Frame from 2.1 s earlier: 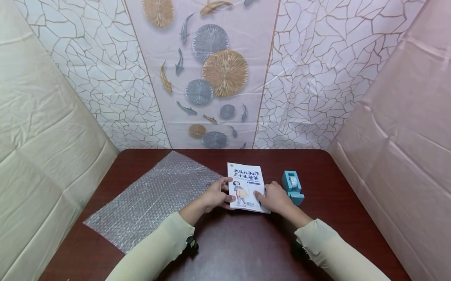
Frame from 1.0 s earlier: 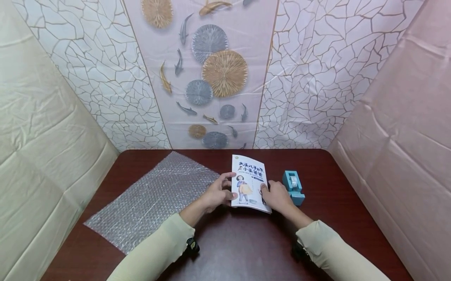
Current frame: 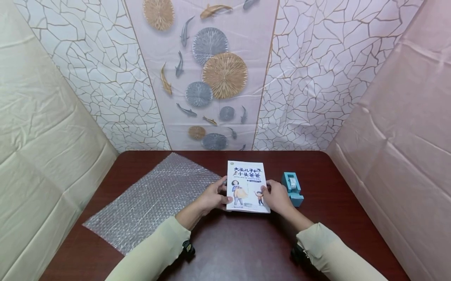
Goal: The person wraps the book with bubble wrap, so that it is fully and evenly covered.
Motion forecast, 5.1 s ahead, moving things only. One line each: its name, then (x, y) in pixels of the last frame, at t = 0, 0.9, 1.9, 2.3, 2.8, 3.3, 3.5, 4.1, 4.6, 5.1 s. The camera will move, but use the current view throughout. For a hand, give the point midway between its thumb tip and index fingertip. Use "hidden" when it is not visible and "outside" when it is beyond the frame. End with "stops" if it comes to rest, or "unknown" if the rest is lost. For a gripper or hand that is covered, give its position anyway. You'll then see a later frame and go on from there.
white illustrated book: (247, 186) (246, 188) (242, 190) (241, 191) (239, 191) (236, 191) (236, 191) (234, 191) (231, 189) (227, 190)
left hand: (234, 187) (233, 188) (228, 189) (227, 190) (225, 189) (222, 190) (222, 190) (220, 190) (217, 189) (213, 190)
right hand: (268, 185) (267, 182) (264, 182) (263, 183) (261, 183) (259, 184) (259, 184) (257, 185) (255, 183) (251, 184)

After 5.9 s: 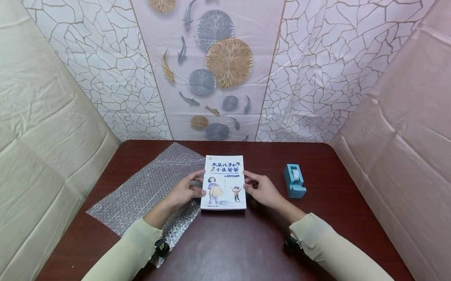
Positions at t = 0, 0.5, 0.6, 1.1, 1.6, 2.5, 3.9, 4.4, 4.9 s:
white illustrated book: (224, 182) (220, 181) (218, 181) (214, 182) (211, 181) (204, 181) (190, 181) (186, 183) (179, 184)
left hand: (210, 182) (206, 181) (205, 181) (201, 181) (197, 181) (190, 181) (177, 182) (173, 183) (167, 184)
right hand: (248, 178) (243, 179) (242, 179) (238, 180) (235, 180) (229, 183) (215, 181) (210, 182) (204, 184)

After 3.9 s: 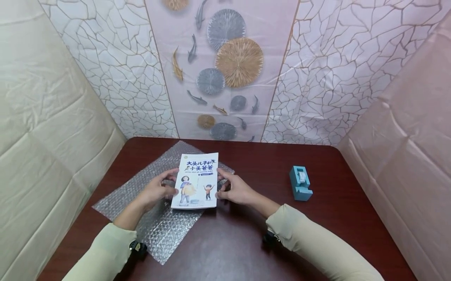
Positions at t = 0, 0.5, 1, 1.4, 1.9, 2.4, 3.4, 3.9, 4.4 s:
white illustrated book: (197, 180) (192, 181) (186, 183) (182, 184) (177, 184) (175, 184) stops
left hand: (183, 180) (179, 181) (173, 182) (169, 184) (165, 185) (162, 185) (159, 184) stops
right hand: (221, 181) (217, 182) (210, 184) (206, 185) (202, 185) (199, 185) (196, 186) stops

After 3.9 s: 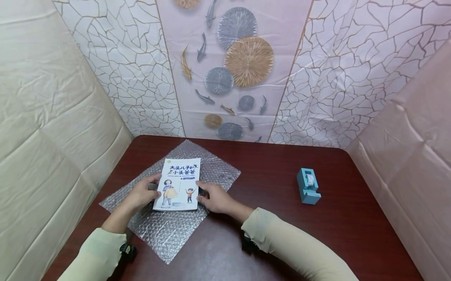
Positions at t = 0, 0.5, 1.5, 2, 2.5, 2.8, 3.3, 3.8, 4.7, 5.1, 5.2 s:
left hand: (165, 184) (164, 185) (164, 186) (164, 187) (164, 187) (164, 187) (164, 187) (165, 187) (167, 176) (172, 158) (172, 154)
right hand: (201, 188) (201, 189) (201, 190) (202, 193) (200, 194) (200, 195) (199, 195) stops

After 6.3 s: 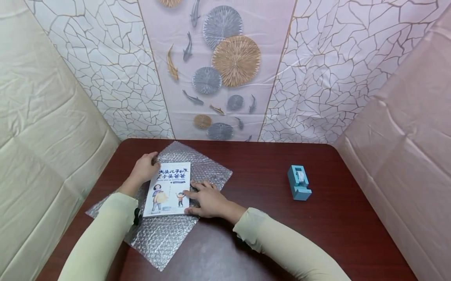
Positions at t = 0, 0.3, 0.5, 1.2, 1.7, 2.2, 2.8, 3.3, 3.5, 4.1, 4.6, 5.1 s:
left hand: (162, 156) (162, 154) (163, 156) (165, 161) (170, 170) (169, 174) (177, 180) stops
right hand: (189, 200) (189, 200) (189, 200) (188, 200) (188, 200) (188, 200) (188, 200) (187, 191) (186, 191) (185, 193) (184, 193) (182, 194)

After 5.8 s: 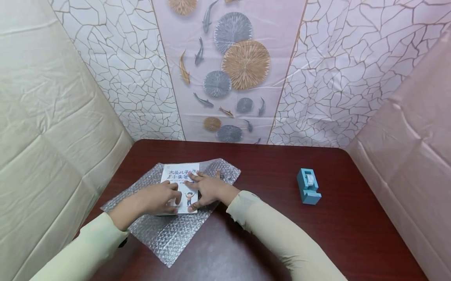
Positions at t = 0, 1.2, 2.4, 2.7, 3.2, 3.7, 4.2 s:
bubble wrap sheet: hidden (171, 203) (172, 199) (171, 196) stops
left hand: (183, 209) (175, 258) (174, 242) (176, 225) (180, 199) (180, 187) (182, 182)

